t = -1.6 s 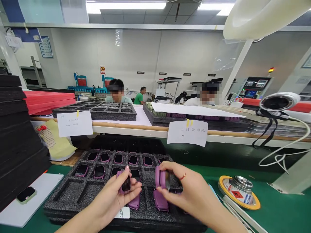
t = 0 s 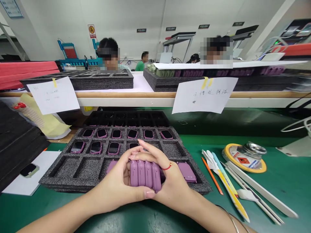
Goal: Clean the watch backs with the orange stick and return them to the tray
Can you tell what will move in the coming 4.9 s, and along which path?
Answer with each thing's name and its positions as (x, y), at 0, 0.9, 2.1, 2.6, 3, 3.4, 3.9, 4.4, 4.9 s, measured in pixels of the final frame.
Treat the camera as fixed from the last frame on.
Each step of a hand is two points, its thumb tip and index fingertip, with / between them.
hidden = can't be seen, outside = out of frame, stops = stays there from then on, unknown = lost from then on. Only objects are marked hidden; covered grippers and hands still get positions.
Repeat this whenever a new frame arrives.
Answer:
stack of purple watch bodies: (144, 175) (139, 174) (141, 178) (142, 186) (144, 184) (148, 176) stops
left hand: (155, 191)/(146, 149) (157, 188)/(145, 151) (161, 195)/(145, 154) (158, 200)/(150, 165) (158, 191)/(156, 164) (155, 193)/(149, 147) (161, 201)/(157, 169) (152, 191)/(150, 166) (155, 199)/(152, 167)
right hand: (134, 187)/(140, 142) (136, 179)/(136, 143) (133, 187)/(137, 144) (164, 157)/(137, 141) (139, 202)/(132, 146) (134, 197)/(139, 137) (134, 194)/(145, 139) (134, 187)/(141, 138) (133, 188)/(143, 137)

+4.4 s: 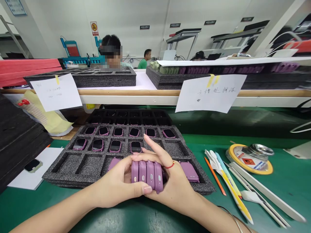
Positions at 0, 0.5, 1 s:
left hand: (154, 189)/(151, 164) (157, 198)/(153, 165) (160, 192)/(150, 159)

